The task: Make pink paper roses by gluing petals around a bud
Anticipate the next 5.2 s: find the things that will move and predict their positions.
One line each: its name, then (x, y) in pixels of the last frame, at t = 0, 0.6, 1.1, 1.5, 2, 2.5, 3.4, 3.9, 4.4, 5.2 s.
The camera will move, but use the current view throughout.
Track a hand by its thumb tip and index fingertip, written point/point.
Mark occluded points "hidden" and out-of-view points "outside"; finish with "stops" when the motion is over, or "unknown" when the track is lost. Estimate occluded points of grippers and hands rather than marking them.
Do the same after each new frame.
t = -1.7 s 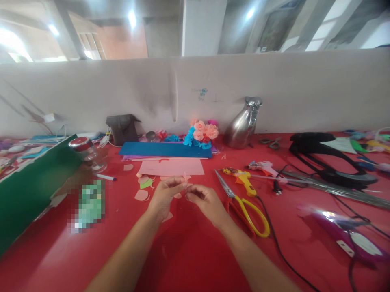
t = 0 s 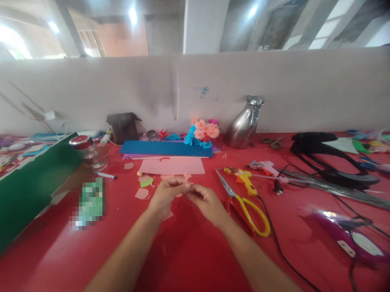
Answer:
rolled pink paper petal: (186, 181) (185, 181) (185, 181) (185, 182) (184, 182) (185, 182) (185, 181) (182, 180) (169, 175) (171, 175)
left hand: (191, 185)/(188, 186) (190, 184)/(189, 184) (190, 185)/(187, 188) (191, 187)/(186, 187) (190, 187)/(184, 188) (190, 185)/(188, 189) (190, 184)/(187, 189) (185, 181)/(182, 185) (173, 171)/(170, 174) (174, 172)/(172, 176)
right hand: (186, 192)/(182, 194) (185, 193)/(181, 193) (184, 193)/(180, 194) (184, 194)/(180, 194) (184, 194)/(179, 195) (184, 194)/(180, 194) (186, 193)/(182, 194) (185, 195)/(182, 197) (186, 195)/(184, 198) (184, 195)/(185, 203)

